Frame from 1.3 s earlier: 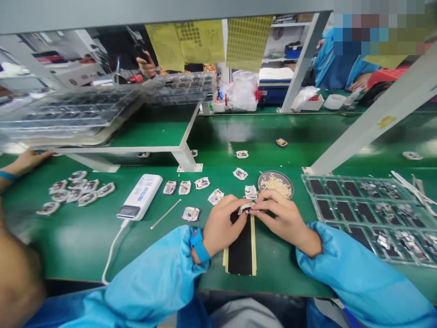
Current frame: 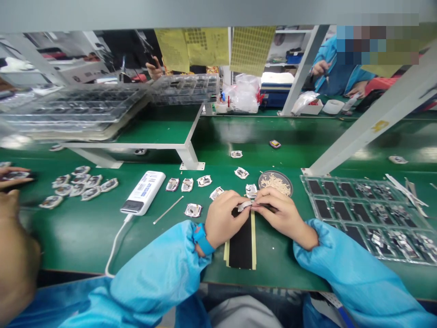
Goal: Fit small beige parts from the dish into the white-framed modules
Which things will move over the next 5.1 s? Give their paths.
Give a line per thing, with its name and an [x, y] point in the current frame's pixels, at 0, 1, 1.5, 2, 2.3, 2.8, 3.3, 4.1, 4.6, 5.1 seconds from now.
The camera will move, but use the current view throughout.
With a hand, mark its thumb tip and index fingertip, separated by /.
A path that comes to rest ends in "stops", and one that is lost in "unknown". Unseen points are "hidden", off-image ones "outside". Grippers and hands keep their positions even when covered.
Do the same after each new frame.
black tweezers: [267, 207] [289, 187] [267, 202] [253, 196] [253, 195] [273, 193] [265, 204] [260, 211] [267, 206] [272, 198]
white-framed module: [244, 206] [217, 169] [208, 157] [208, 157] [208, 157] [208, 157] [208, 157] [208, 157] [208, 157] hidden
white-framed module: [236, 153] [236, 153] [236, 164] [224, 201] [225, 204] [229, 203] [233, 208] [233, 208] [233, 204] [234, 198]
left hand: [248, 205]/[251, 204] [224, 152]/[218, 144] [239, 159]/[228, 154] [229, 213]/[231, 196] [227, 215]/[233, 200] [238, 209]/[235, 201] [238, 209]/[239, 204] [238, 209]/[239, 203] [238, 202]/[241, 197] [232, 195]/[235, 189]
right hand: [255, 208]/[253, 205] [280, 184]/[278, 186] [259, 208]/[259, 204] [242, 201]/[248, 196] [243, 199]/[248, 197] [258, 196]/[262, 195] [251, 208]/[249, 205] [248, 213]/[244, 208] [253, 211]/[252, 205] [259, 201]/[260, 200]

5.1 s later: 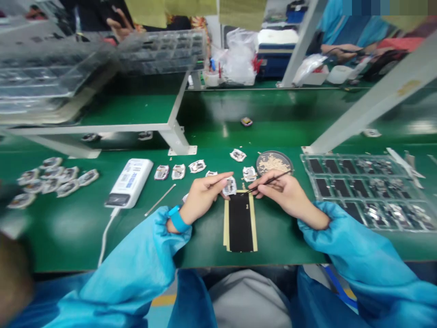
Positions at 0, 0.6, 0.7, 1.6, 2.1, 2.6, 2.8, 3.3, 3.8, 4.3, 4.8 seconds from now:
black tweezers: [271, 180] [390, 176] [387, 178] [264, 177] [255, 185] [257, 181] [256, 181] [253, 185] [254, 183] [261, 180] [254, 192]
white-framed module: [229, 187] [262, 186] [260, 188] [228, 186] [237, 186] [239, 188] [240, 187] [246, 188] [252, 189] [248, 187] [244, 189]
small circuit board: hidden hidden hidden [243, 186] [238, 191] [239, 188] [241, 187] [246, 188] [252, 189] [248, 187] [244, 189]
left hand: [226, 180]/[230, 173] [239, 188]/[224, 176] [239, 189]/[228, 177] [231, 181]/[230, 178] [227, 181]/[235, 178] [238, 197]/[240, 178] [237, 196]/[241, 178] [242, 198]/[244, 184] [242, 196]/[242, 195] [237, 193]/[242, 189] [235, 194]/[241, 191]
right hand: [257, 186]/[258, 184] [379, 179]/[387, 178] [375, 182]/[382, 180] [246, 184]/[246, 182] [240, 192]/[241, 196] [242, 188]/[247, 196] [242, 188]/[247, 196] [238, 193]/[240, 189] [236, 192]/[243, 194] [244, 187]/[245, 180] [246, 193]/[241, 190]

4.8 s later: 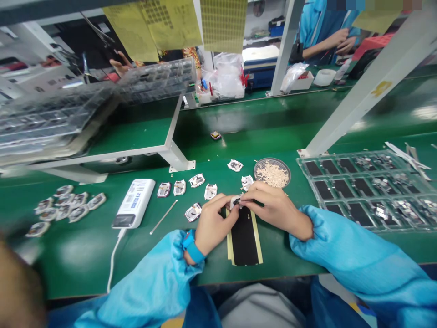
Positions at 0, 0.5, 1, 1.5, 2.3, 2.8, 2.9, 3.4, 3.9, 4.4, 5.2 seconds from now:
black tweezers: [254, 201] [277, 166] [284, 170] [268, 182] [262, 183] [269, 183] [267, 190] [267, 195] [269, 197] [265, 188] [268, 187]
white-framed module: [236, 202] [217, 155] [205, 156] [205, 156] [205, 156] [205, 156] [205, 156] [205, 156] [205, 156] [205, 156] hidden
white-framed module: [235, 165] [235, 165] [235, 165] [225, 179] [237, 205] [236, 206] [237, 206] [237, 206] [239, 208] [241, 208] [237, 203]
small circuit board: [236, 202] [217, 155] [205, 156] [205, 156] [205, 156] [205, 156] [205, 156] [205, 156] [205, 156] [205, 156] hidden
left hand: [236, 205]/[242, 201] [212, 158]/[215, 153] [242, 171]/[231, 157] [233, 187]/[224, 168] [245, 205]/[245, 200] [242, 203]/[241, 198] [241, 203]/[241, 198] [241, 204]/[240, 197] [240, 212]/[243, 198] [245, 210]/[247, 200] [238, 195]/[240, 189]
right hand: [246, 203]/[241, 201] [271, 170]/[269, 170] [276, 167]/[275, 179] [254, 196]/[254, 195] [251, 193]/[253, 190] [251, 195]/[254, 192] [250, 199]/[252, 195] [248, 202]/[248, 199] [249, 206]/[248, 200] [247, 197]/[250, 195] [251, 199]/[254, 196]

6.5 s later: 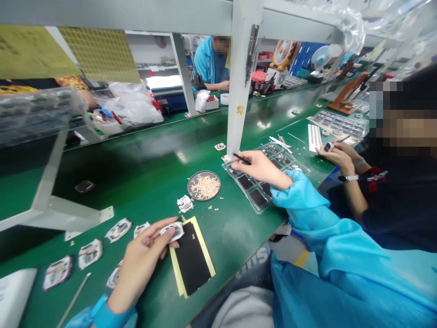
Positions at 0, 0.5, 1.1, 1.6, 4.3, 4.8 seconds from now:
black tweezers: [242, 159] [190, 205] [188, 209] [189, 209] hidden hidden
small circuit board: [231, 168] [178, 221] [172, 225] [172, 227] hidden hidden
left hand: [177, 226]/[176, 219] [160, 222]/[170, 218] [175, 236]/[173, 213] [176, 232]/[173, 214] unknown
right hand: [234, 166]/[233, 164] [175, 219]/[179, 215] [174, 225]/[183, 230] [175, 225]/[186, 228] unknown

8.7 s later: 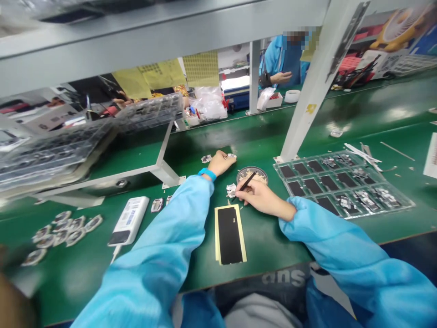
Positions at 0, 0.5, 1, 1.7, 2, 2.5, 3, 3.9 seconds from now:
black tweezers: [245, 184] [242, 190] [245, 188] [243, 195] [242, 197] [241, 196] [242, 195] hidden
white-framed module: [231, 157] [228, 210] [229, 216] [233, 215] [233, 216] [233, 215] [233, 215] [221, 208]
left hand: [235, 161]/[227, 158] [230, 209]/[229, 203] [230, 206]/[227, 205] [226, 210]/[227, 205] [226, 210]/[228, 205] [227, 213]/[228, 205] [228, 212]/[228, 204] [231, 207]/[226, 201]
right hand: [234, 193]/[237, 191] [234, 198]/[236, 196] [235, 195]/[238, 193] [233, 204]/[232, 202] [232, 205]/[231, 204] [230, 207]/[231, 205] [235, 206]/[238, 204] unknown

